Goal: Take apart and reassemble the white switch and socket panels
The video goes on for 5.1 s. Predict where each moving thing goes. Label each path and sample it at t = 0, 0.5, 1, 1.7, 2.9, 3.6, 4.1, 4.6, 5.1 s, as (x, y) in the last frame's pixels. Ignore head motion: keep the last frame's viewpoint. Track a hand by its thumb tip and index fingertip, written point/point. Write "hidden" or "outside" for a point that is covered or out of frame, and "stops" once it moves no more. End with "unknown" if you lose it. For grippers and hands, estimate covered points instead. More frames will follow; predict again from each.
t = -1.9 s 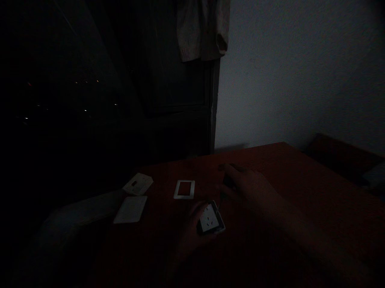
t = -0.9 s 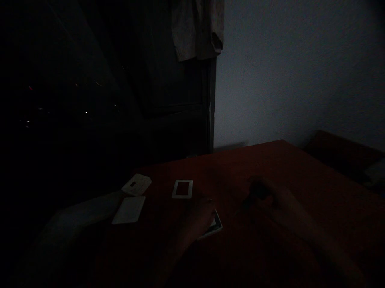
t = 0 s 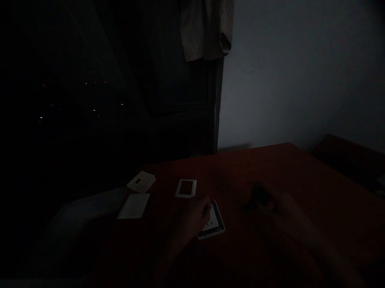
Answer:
green-handled screwdriver: (249, 206) (236, 199) (217, 197) (211, 197) (205, 193) (210, 198) (208, 192) (207, 193) (213, 198)
left hand: (206, 211)/(210, 212) (170, 224)/(176, 224) (203, 238)/(195, 205) (214, 235)/(205, 201) stops
right hand: (258, 204)/(248, 187) (244, 193)/(241, 181) (222, 198)/(214, 182) (208, 192)/(209, 186) (202, 194)/(197, 185) (206, 184)/(211, 180) (209, 195)/(204, 185) (206, 196)/(203, 185) (210, 188)/(210, 182)

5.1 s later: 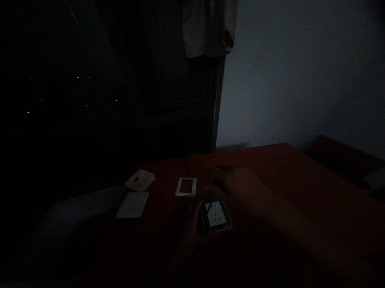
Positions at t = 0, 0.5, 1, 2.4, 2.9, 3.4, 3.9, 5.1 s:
green-handled screwdriver: (215, 196) (214, 191) (212, 191) (215, 192) (223, 190) (257, 193) (258, 200) (221, 196)
left hand: (214, 231)/(204, 200) (215, 232)/(204, 200) (215, 232)/(204, 199) (216, 233)/(205, 201) (211, 228)/(203, 200) (205, 217)/(210, 218) (205, 211)/(208, 215) (216, 233)/(208, 201)
right hand: (212, 186)/(212, 180) (217, 196)/(205, 181) (216, 205)/(199, 181) (217, 194)/(202, 178) (233, 192)/(221, 182) (267, 189)/(266, 184) (265, 198)/(262, 194) (222, 192)/(220, 183)

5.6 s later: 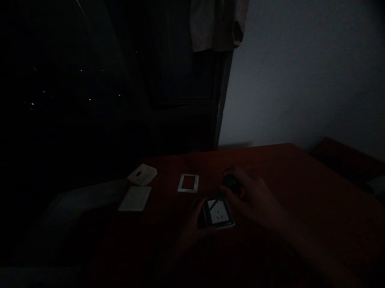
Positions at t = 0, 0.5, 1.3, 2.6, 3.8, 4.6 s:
green-handled screwdriver: (224, 193) (222, 192) (219, 191) (247, 186) (257, 200) (255, 204)
left hand: (217, 229)/(209, 197) (216, 228)/(208, 197) (215, 228)/(207, 197) (207, 217)/(211, 215) (195, 215)/(200, 216) (201, 210)/(206, 211)
right hand: (225, 188)/(223, 180) (218, 189)/(220, 181) (219, 187)/(218, 181) (257, 183)/(250, 172) (267, 197)/(261, 190) (267, 197)/(262, 193)

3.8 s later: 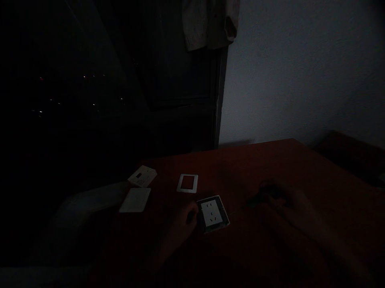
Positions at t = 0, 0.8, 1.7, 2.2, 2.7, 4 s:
green-handled screwdriver: (256, 199) (254, 203) (256, 204) (258, 212) (253, 210) (224, 202)
left hand: (194, 216)/(199, 216) (200, 210)/(205, 211) (202, 210)/(205, 213) (164, 215)/(168, 213) (169, 217)/(170, 209) (206, 231)/(206, 200)
right hand: (266, 196)/(260, 189) (266, 196)/(260, 192) (265, 196)/(260, 192) (273, 209)/(269, 203) (262, 218)/(253, 205) (230, 215)/(224, 201)

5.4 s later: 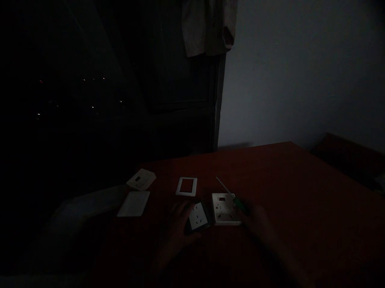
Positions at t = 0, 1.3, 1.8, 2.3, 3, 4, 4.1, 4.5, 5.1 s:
green-handled screwdriver: (234, 198) (228, 203) (227, 203) (226, 203) (214, 204) (215, 206) (216, 207) (220, 208) (217, 208)
white socket panel with dark border: (197, 216) (200, 216) (200, 216) (200, 216) (202, 218) (202, 218) (203, 219) stops
white socket cover frame: (186, 186) (186, 186) (188, 186) (186, 184) (202, 215) (202, 217) (203, 217) stops
white socket back box: (226, 209) (169, 172) stops
left hand: (196, 236)/(198, 203) (166, 179)/(170, 168) (184, 199)/(189, 190) (185, 195)/(187, 196) (199, 230)/(206, 221) (199, 237)/(201, 205) (199, 236)/(202, 206) (202, 239)/(207, 207) (206, 240)/(207, 207)
right hand: (239, 209)/(234, 201) (231, 213)/(226, 204) (231, 213)/(225, 200) (231, 214)/(225, 203) (216, 214)/(210, 205) (215, 216)/(212, 213) (215, 216)/(212, 215) (221, 217)/(216, 216) (216, 218)/(214, 212)

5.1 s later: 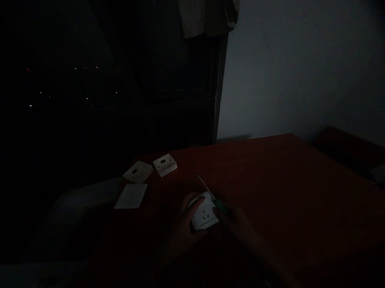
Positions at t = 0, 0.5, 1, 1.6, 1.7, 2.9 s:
green-handled screwdriver: (215, 200) (211, 204) (215, 199) (214, 201) (214, 201) (175, 182)
white socket panel with dark border: (204, 212) (205, 213) (196, 201) hidden hidden (157, 186)
white socket cover frame: (204, 210) (205, 212) (196, 199) hidden hidden (157, 186)
left hand: (204, 231)/(205, 199) (206, 232)/(204, 196) (197, 214)/(194, 187) unknown
right hand: (215, 210)/(212, 204) (215, 211)/(211, 198) (216, 209)/(212, 203) (216, 210)/(213, 205) (217, 210)/(213, 203) (184, 198)/(179, 184)

